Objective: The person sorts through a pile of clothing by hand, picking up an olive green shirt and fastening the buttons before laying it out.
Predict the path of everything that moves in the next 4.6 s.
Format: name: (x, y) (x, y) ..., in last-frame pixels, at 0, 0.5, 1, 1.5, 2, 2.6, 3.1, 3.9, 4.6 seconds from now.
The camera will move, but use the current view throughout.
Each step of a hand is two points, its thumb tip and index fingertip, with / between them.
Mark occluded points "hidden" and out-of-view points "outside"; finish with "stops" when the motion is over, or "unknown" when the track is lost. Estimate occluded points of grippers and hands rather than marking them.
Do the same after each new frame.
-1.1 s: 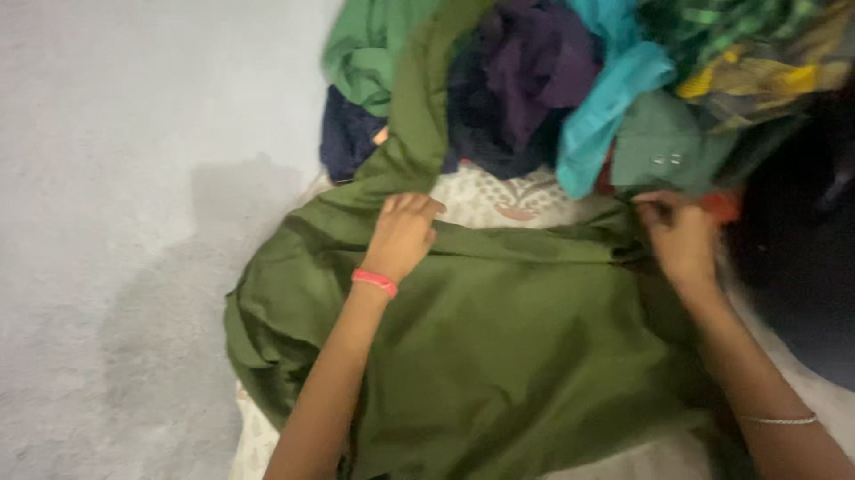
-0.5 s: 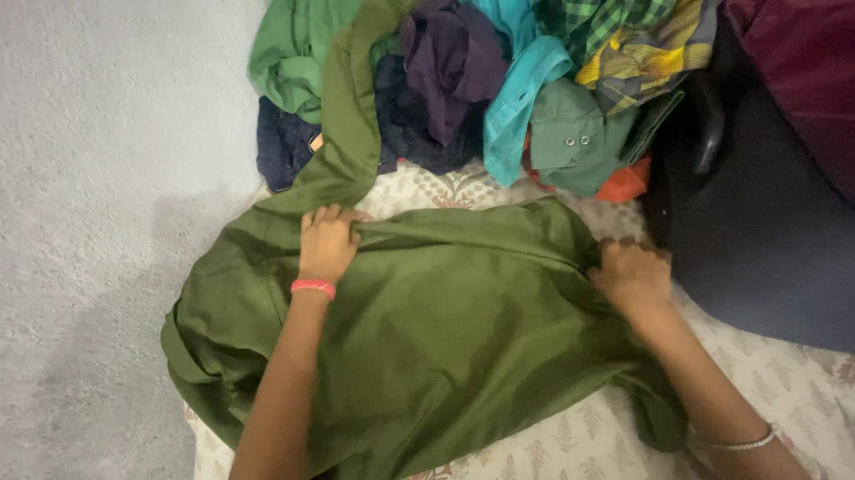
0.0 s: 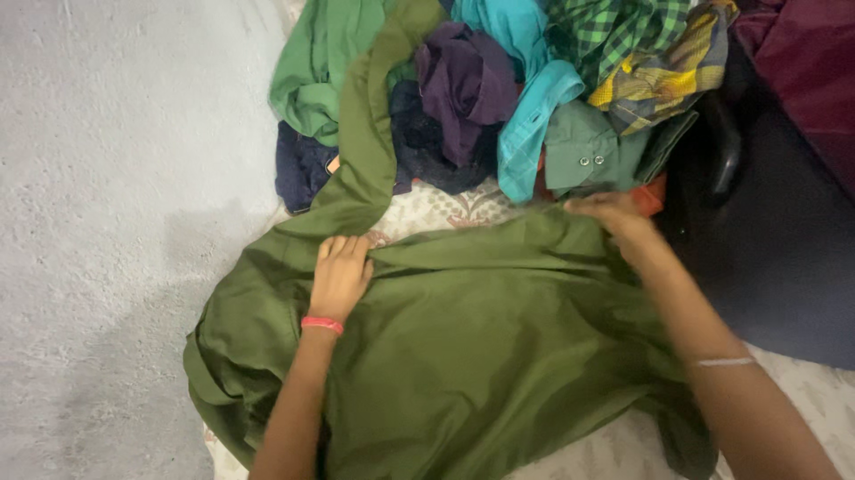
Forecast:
olive green shirt: (441, 353) (448, 343) (426, 355) (432, 356) (425, 345) (446, 341) (443, 350) (464, 344) (464, 344)
turquoise shirt: (532, 96) (532, 96) (532, 96) (532, 96) (532, 96) (532, 96) (532, 96) (541, 67) (536, 84)
grey-green buttoned shirt: (590, 149) (590, 149) (590, 149) (590, 149) (590, 149) (590, 149) (590, 149) (600, 123) (599, 136)
left hand: (370, 262)/(367, 247) (363, 212)/(352, 196) (488, 296)/(493, 297) (478, 209)/(486, 212) (544, 162)/(553, 170) (370, 210)/(375, 202) (517, 213)/(501, 212) (521, 165)/(557, 145) (507, 202)/(528, 183)
right hand: (569, 207)/(579, 210) (607, 148)/(624, 151) (532, 306)/(533, 289) (638, 316)/(616, 280) (622, 279)/(635, 254) (516, 193)/(503, 180) (583, 207)/(580, 203) (602, 144)/(586, 98) (589, 179)/(596, 118)

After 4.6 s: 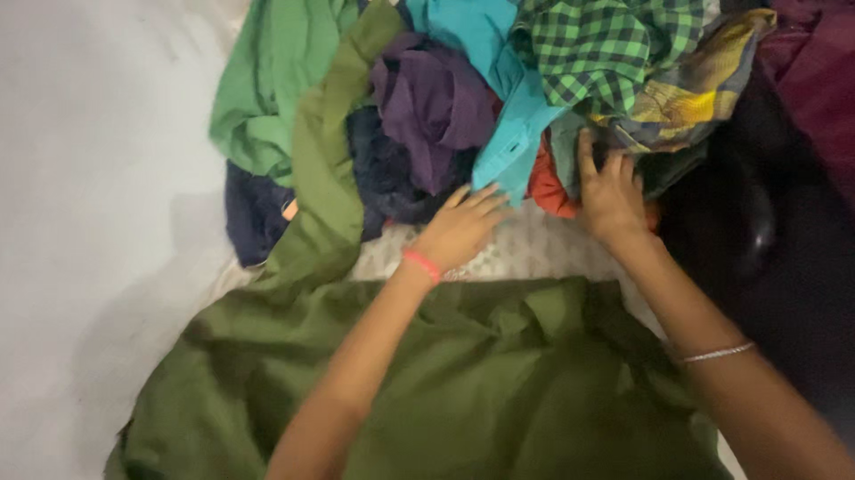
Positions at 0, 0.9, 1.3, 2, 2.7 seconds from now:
olive green shirt: (427, 420) (416, 403) (416, 386) (394, 395) (390, 406)
left hand: (486, 234)/(509, 211) (328, 257)/(325, 244) (376, 266)/(373, 240) (546, 261)/(533, 239) (544, 227)/(529, 218)
right hand: (581, 201)/(587, 131) (557, 211)/(578, 178) (564, 201)/(578, 197) (604, 330)/(637, 286) (565, 345)/(592, 291)

